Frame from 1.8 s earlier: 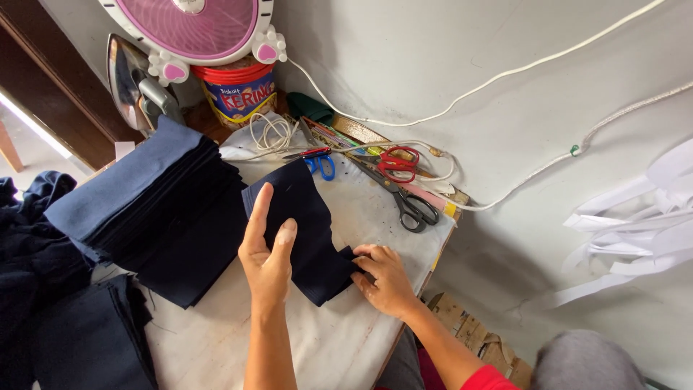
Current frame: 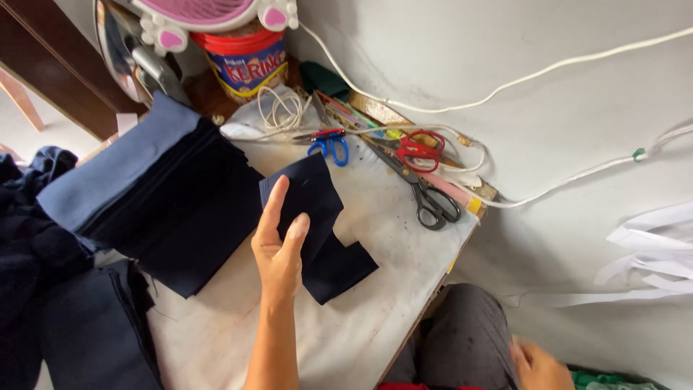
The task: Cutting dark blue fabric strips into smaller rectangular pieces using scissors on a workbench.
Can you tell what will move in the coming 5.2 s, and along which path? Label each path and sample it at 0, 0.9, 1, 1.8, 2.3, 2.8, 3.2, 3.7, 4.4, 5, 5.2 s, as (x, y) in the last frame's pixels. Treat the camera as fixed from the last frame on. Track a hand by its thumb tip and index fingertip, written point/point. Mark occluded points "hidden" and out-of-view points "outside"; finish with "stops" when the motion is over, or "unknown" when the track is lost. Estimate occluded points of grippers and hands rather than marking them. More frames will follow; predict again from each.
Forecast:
dark blue fabric strip: (319, 230) (312, 237) (315, 245) (360, 225) (365, 240) (363, 250) (373, 261) (331, 262) (283, 257) (293, 257) (292, 257)
left hand: (302, 218)/(282, 183) (289, 211)/(278, 180) (292, 211)/(284, 182) (329, 222)/(337, 195) (345, 245)/(372, 214) (340, 252)/(361, 231) (366, 270)/(373, 253) (267, 231)/(265, 224) (344, 253)/(346, 241) (357, 276)/(355, 267) (361, 277)/(359, 267)
right hand: (503, 334)/(502, 331) (389, 277)/(396, 285) (394, 282)/(402, 291) (372, 237)/(373, 240) (380, 224)/(383, 230) (395, 248)/(393, 252) (400, 254)/(402, 254) (370, 257)/(369, 256) (365, 268)/(366, 264) (427, 209)/(438, 198) (429, 234)/(438, 219)

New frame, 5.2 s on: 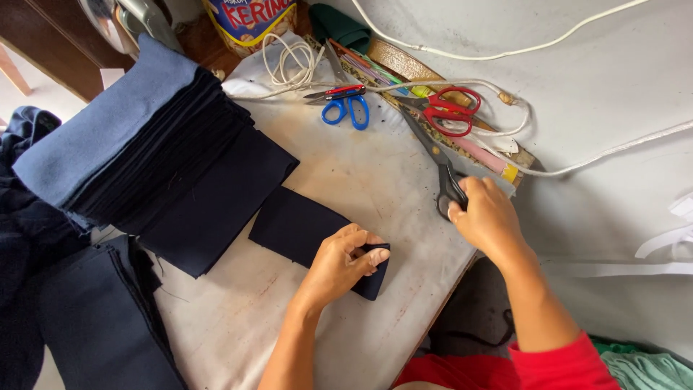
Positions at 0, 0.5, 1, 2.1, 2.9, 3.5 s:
dark blue fabric strip: (306, 234) (310, 232) (311, 231) (309, 230) (325, 226) (339, 213)
large black tailor scissors: (442, 163) (435, 290) (437, 290) (435, 294) (446, 180) (447, 223)
left hand: (385, 256)/(380, 245) (382, 246)/(388, 243) (375, 258)/(389, 253) (384, 260)/(388, 257) (372, 250)/(373, 245) (249, 277)/(242, 259)
right hand: (453, 207)/(464, 190) (441, 329)/(446, 324) (434, 356)/(457, 315) (432, 352)/(466, 337) (453, 221)/(460, 203) (355, 178)/(357, 174)

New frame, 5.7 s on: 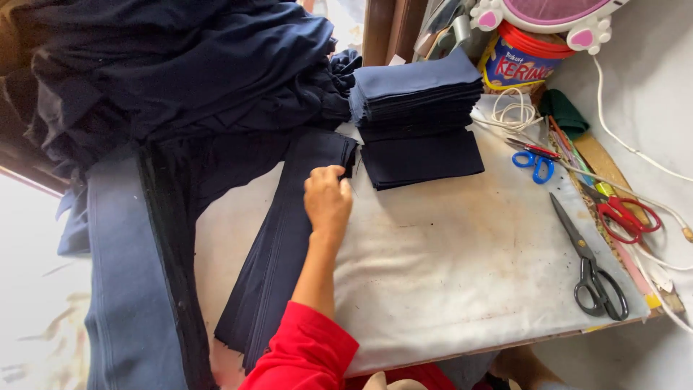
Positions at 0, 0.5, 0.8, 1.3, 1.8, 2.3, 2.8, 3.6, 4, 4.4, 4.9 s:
large black tailor scissors: (587, 260) (587, 260) (587, 260) (587, 260) (587, 260) (587, 260) (612, 255) (648, 324) (571, 370) (570, 350) (568, 327)
dark blue fabric strip: (279, 244) (275, 238) (319, 250) (575, 298) (606, 304) (527, 198) (500, 217) (595, 175) (494, 216) (511, 205) (503, 204)
left hand: (343, 185)/(340, 174) (328, 191)/(322, 193) (346, 183)/(344, 181) (624, 257)/(615, 266) (486, 265)/(485, 258) (497, 271)/(494, 254) (452, 248)/(440, 232) (583, 169)/(589, 142) (495, 271)/(501, 268) (531, 264)/(518, 231) (518, 273)/(518, 235)

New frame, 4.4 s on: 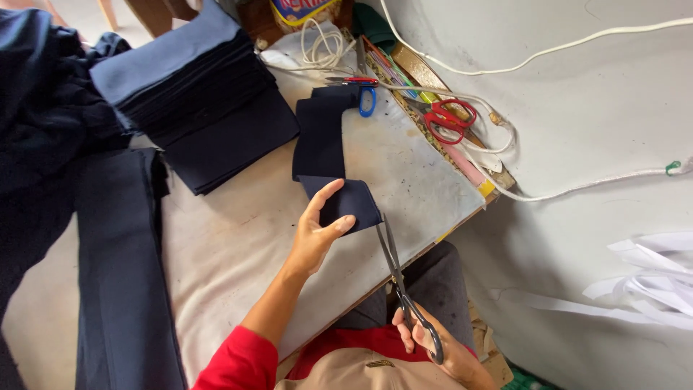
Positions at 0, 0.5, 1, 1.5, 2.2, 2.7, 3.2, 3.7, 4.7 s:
large black tailor scissors: (400, 284) (391, 277) (392, 274) (395, 275) (396, 277) (396, 267) (398, 269) (394, 268) (393, 267)
dark blue fabric strip: (323, 163) (316, 164) (319, 166) (319, 166) (322, 168) (334, 172) (336, 173) (345, 184) (344, 181)
left hand: (352, 217)/(343, 183) (345, 229)/(340, 189) (349, 233)/(342, 192) (351, 233)/(342, 192) (352, 236)/(344, 193) (358, 246)/(356, 201) (356, 243)/(355, 199) (360, 243)/(352, 197) (357, 241)/(350, 195)
right hand: (412, 321)/(392, 323) (397, 318)/(384, 318) (401, 317)/(386, 316) (396, 320)/(398, 329) (391, 323)/(399, 333) (394, 305)/(392, 314) (394, 305)/(398, 321) (396, 304)/(388, 313) (387, 301)/(393, 322)

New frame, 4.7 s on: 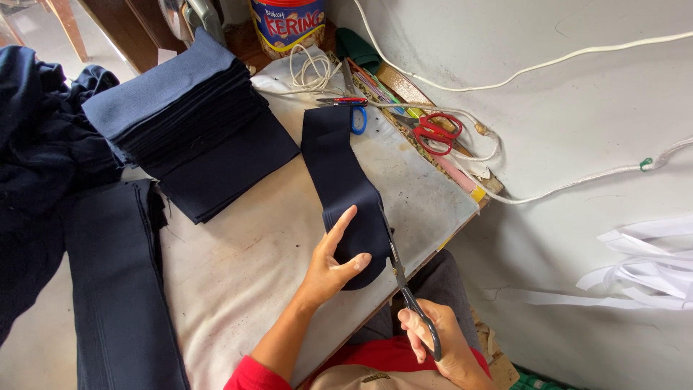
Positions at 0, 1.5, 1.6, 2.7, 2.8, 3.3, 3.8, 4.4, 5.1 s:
dark blue fabric strip: (348, 197) (348, 203) (349, 205) (355, 220) (355, 221) (356, 222) (354, 226) (355, 229) (361, 237)
right hand: (399, 311)/(407, 332) (400, 304)/(392, 322) (399, 298)/(390, 314) (398, 294)/(386, 310) (398, 291)/(386, 308) (391, 294)/(393, 317) (395, 300)/(386, 315) (390, 298)/(393, 320) (397, 297)/(386, 314)

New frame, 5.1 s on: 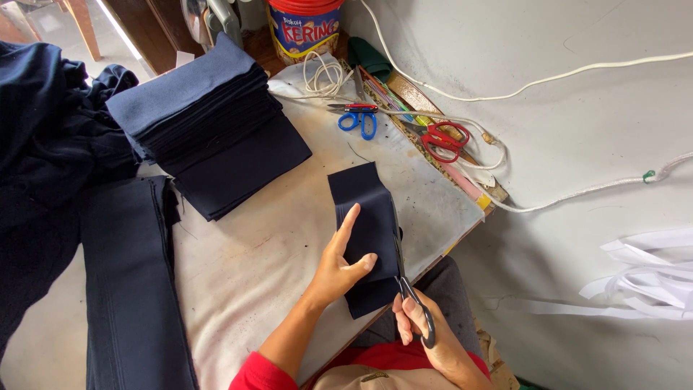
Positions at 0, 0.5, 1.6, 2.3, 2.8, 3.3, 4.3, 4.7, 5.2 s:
left hand: (371, 256)/(357, 207) (371, 256)/(356, 206) (369, 252)/(355, 206) (372, 262)/(365, 211) (373, 264)/(369, 213) (373, 251)/(370, 222) (366, 251)/(348, 205) (365, 252)/(349, 205) (362, 243)/(356, 211)
right hand: (405, 298)/(392, 315) (399, 296)/(398, 317) (400, 304)/(398, 321) (408, 293)/(393, 309) (409, 293)/(403, 314) (404, 297)/(404, 319) (397, 301)/(387, 312) (395, 297)/(388, 312) (389, 298)/(393, 317)

